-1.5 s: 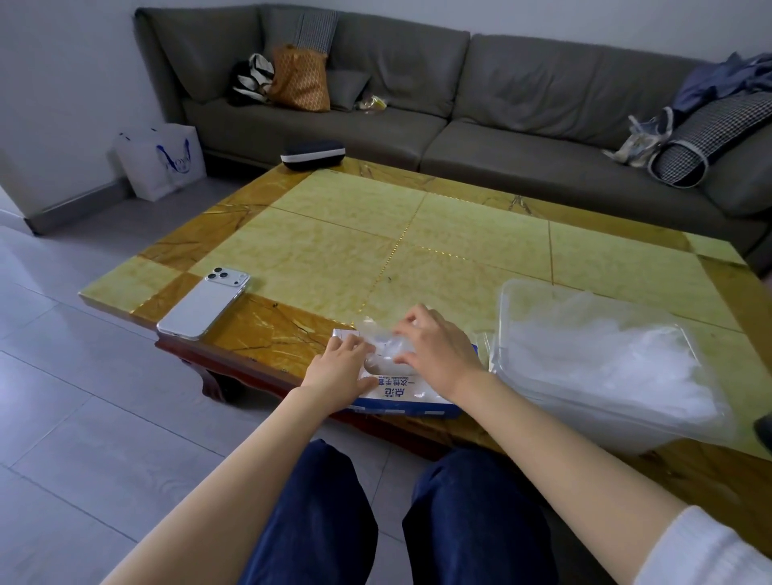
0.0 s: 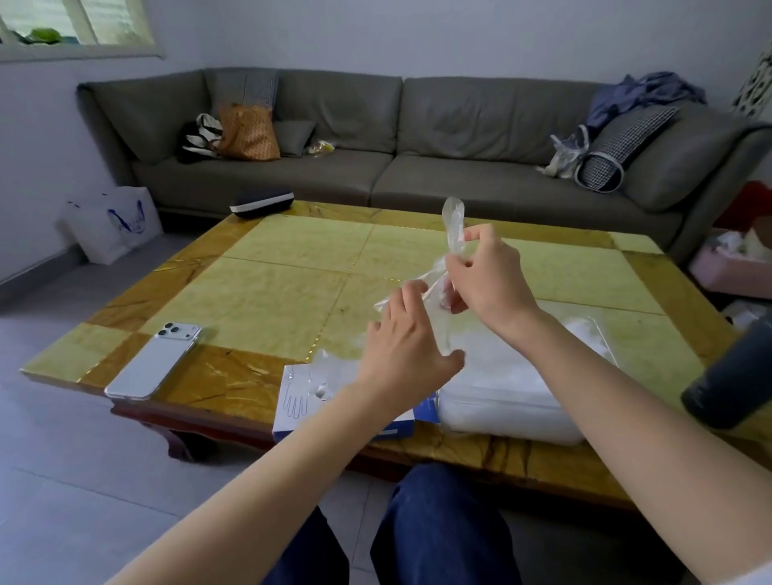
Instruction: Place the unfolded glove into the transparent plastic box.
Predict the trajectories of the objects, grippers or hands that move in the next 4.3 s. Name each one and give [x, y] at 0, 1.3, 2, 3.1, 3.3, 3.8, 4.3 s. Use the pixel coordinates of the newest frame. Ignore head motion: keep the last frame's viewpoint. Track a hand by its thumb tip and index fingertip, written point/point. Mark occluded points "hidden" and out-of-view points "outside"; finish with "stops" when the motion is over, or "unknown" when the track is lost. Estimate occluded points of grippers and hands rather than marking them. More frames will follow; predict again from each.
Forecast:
clear disposable plastic glove: [444, 265] [530, 302] [529, 333] [498, 361] hidden hidden hidden
clear disposable plastic glove: hidden hidden hidden hidden hidden [349, 353] [393, 294]
left hand: [460, 341]/[426, 286] [450, 326]/[497, 306] [504, 344]/[511, 339] [451, 305]/[467, 294] [351, 311]/[364, 302] [325, 410]/[326, 378] [328, 399]/[329, 372]
right hand: [454, 249]/[458, 231] [571, 342]/[524, 324] [526, 367]/[512, 347] [484, 316]/[471, 313] [392, 352]/[375, 329] [365, 371]/[370, 379] [398, 296]/[414, 303]

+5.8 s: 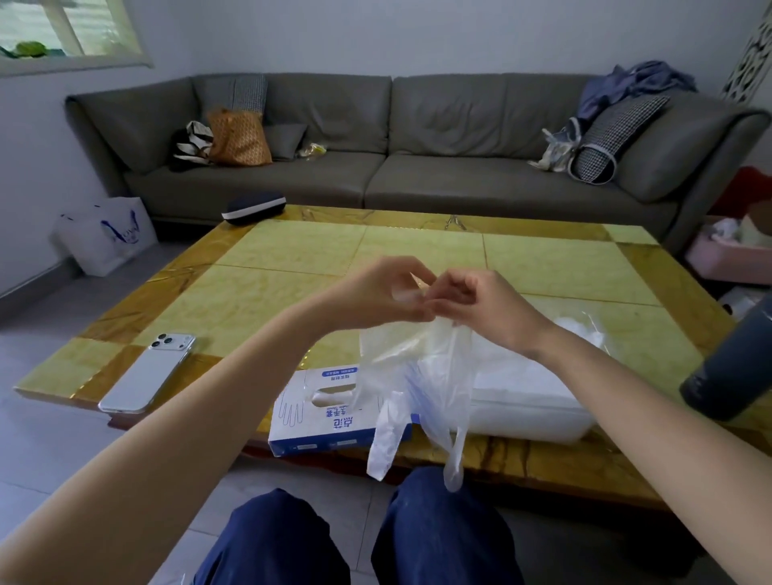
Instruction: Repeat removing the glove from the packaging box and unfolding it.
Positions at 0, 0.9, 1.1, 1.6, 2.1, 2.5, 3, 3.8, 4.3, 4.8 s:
clear disposable plastic glove: [420, 374] [526, 240] [501, 312] [503, 345] [501, 374] [493, 363] hidden hidden hidden hidden
clear disposable plastic glove: hidden hidden hidden hidden hidden hidden hidden [346, 386] [349, 371] [371, 314]
left hand: [434, 315]/[437, 280] [460, 269]/[459, 262] [445, 323]/[448, 323] [484, 371]/[489, 336] [453, 378]/[470, 358] [477, 333]/[481, 309] [328, 401]/[328, 375] [332, 407]/[319, 369] stops
right hand: [422, 303]/[422, 296] [574, 268]/[550, 269] [543, 350]/[505, 345] [505, 376]/[494, 345] [538, 391]/[500, 359] [484, 317]/[480, 313] [351, 393]/[343, 374] [361, 371]/[366, 373] [385, 339]/[385, 358] [412, 255]/[404, 273]

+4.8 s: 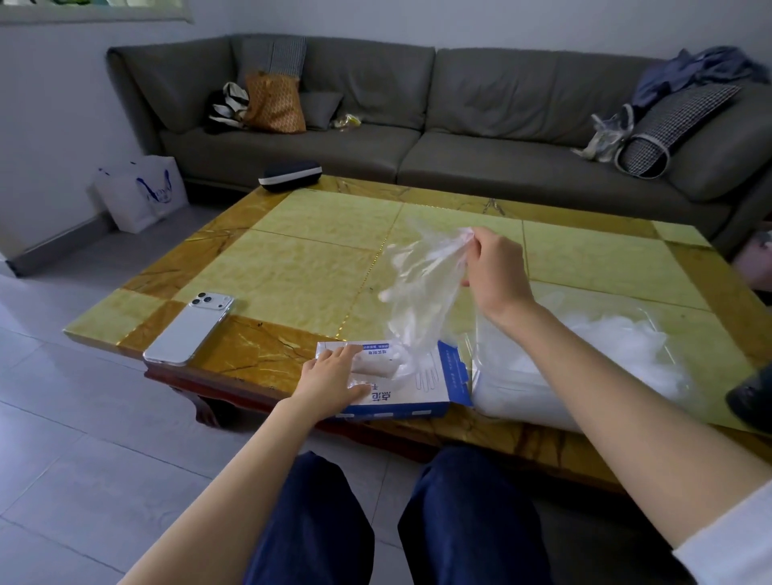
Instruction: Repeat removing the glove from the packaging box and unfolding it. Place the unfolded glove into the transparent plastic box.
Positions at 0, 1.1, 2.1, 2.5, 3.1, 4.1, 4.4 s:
clear disposable plastic glove: [422, 289] [467, 304] [563, 322] [548, 353] [544, 355] hidden hidden
clear disposable plastic glove: hidden hidden [427, 317] [427, 317] [427, 317] [411, 343] [434, 319]
left hand: [367, 380]/[362, 342] [502, 241]/[498, 237] [494, 328]/[511, 350] [517, 372]/[522, 345] [524, 353]/[521, 332] [372, 364]/[371, 354] [370, 358]/[370, 357]
right hand: [472, 233]/[460, 251] [508, 265]/[523, 271] [611, 371]/[557, 348] [571, 369]/[542, 344] [581, 350]/[555, 340] [432, 344]/[422, 336] [476, 292]/[462, 280]

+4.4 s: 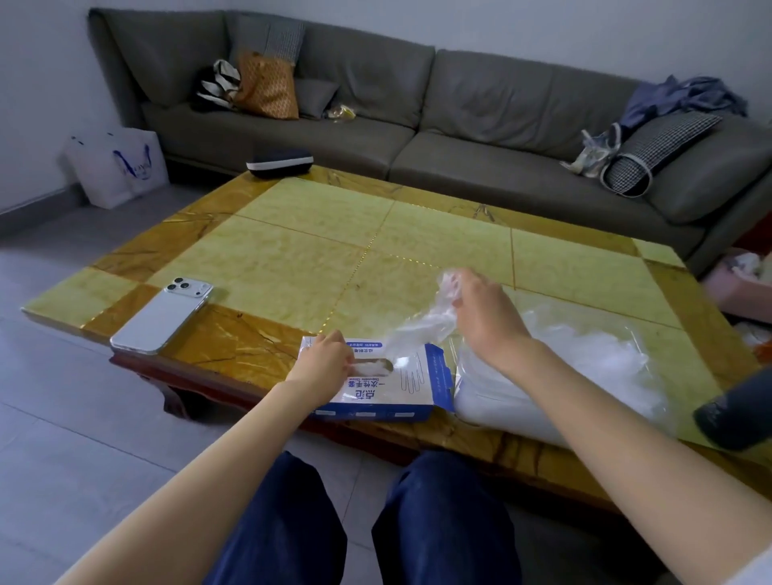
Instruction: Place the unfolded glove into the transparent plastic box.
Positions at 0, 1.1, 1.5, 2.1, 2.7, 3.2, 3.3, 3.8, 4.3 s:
clear disposable plastic glove: [425, 323] [454, 315] [457, 300] [521, 377] [626, 245] [561, 335] [572, 339] [549, 353] [538, 369]
left hand: [353, 358]/[353, 356] [448, 320]/[458, 319] [391, 291]/[403, 306] [512, 306]/[524, 296] [555, 210]/[559, 208] [489, 326]/[496, 340] [474, 316]/[494, 340] [497, 376]/[508, 346] [473, 366]/[493, 350]
right hand: [466, 298]/[453, 285] [465, 292]/[435, 306] [488, 292]/[506, 268] [506, 324]/[524, 274] [672, 244]/[650, 233] [583, 386]/[554, 365] [583, 399]/[556, 374] [550, 384]/[537, 350] [551, 385]/[524, 361]

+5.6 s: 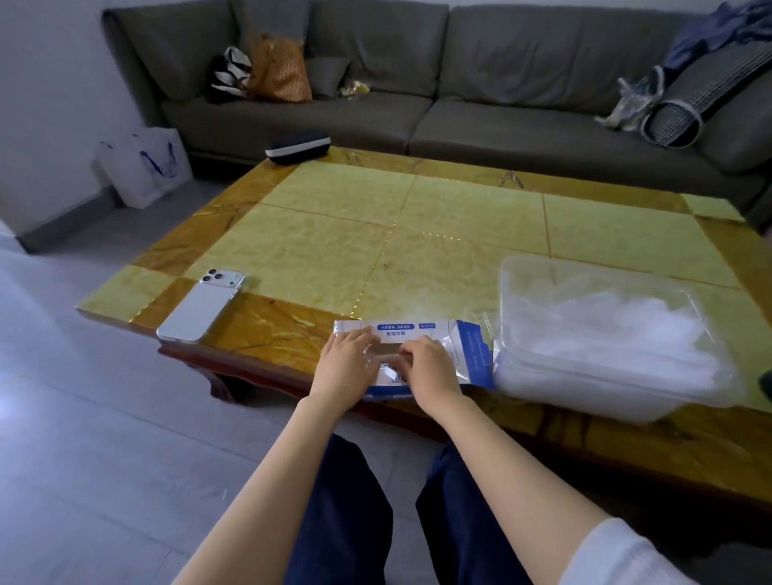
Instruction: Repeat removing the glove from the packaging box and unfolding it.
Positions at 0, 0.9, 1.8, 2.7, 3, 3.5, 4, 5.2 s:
clear disposable plastic glove: hidden [391, 345] [437, 244] [451, 299] [447, 297] [574, 246] [713, 174] [584, 327]
left hand: [378, 349]/[378, 331] [378, 354]/[378, 330] [378, 352]/[377, 325] [421, 266]/[422, 269] [457, 251]/[450, 253] [562, 209]/[555, 217] [629, 147]/[640, 145] [552, 358]/[547, 337]
right hand: [392, 353]/[396, 359] [407, 329]/[415, 345] [491, 214]/[475, 236] [521, 225]/[514, 230] [482, 283]/[488, 267] [604, 232]/[627, 177] outside [636, 268]/[585, 306]

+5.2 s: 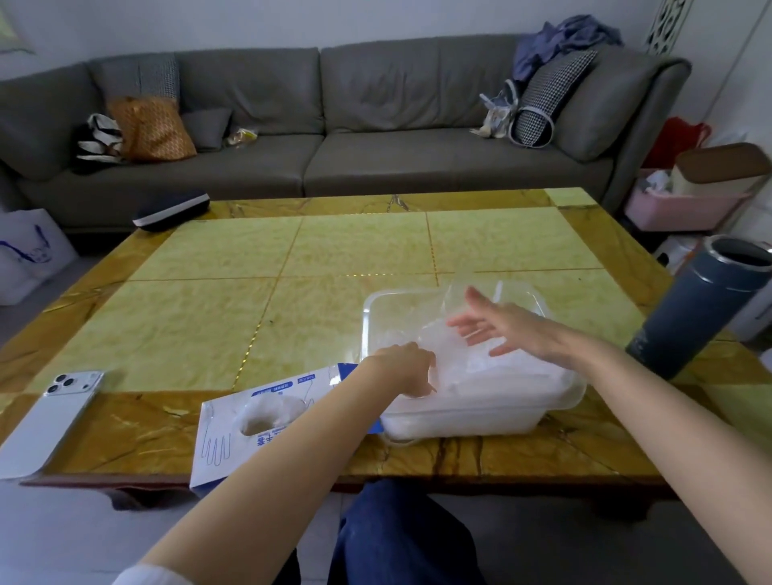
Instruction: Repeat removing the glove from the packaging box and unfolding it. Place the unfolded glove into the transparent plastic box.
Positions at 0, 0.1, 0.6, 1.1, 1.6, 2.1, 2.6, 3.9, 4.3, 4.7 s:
clear disposable plastic glove: [273, 413] [273, 413] [273, 413] [273, 413] [273, 413] [255, 422] [261, 406] [307, 386] [321, 379] [315, 371]
left hand: [433, 387]/[430, 363] [432, 385]/[424, 361] [417, 383]/[426, 359] [423, 359]/[422, 330] [269, 409]/[268, 380] [265, 434]/[258, 392] [265, 433]/[249, 394] [288, 364]/[274, 315] [325, 350]/[328, 332] [307, 299]/[311, 306]
right hand: [461, 294]/[443, 332] [458, 283]/[444, 325] [507, 355]/[465, 346] [488, 337]/[464, 325] [307, 363]/[276, 343] [273, 402]/[284, 410] [328, 340]/[313, 361] [349, 317]/[328, 325] [373, 313]/[349, 316] [330, 311]/[355, 275]

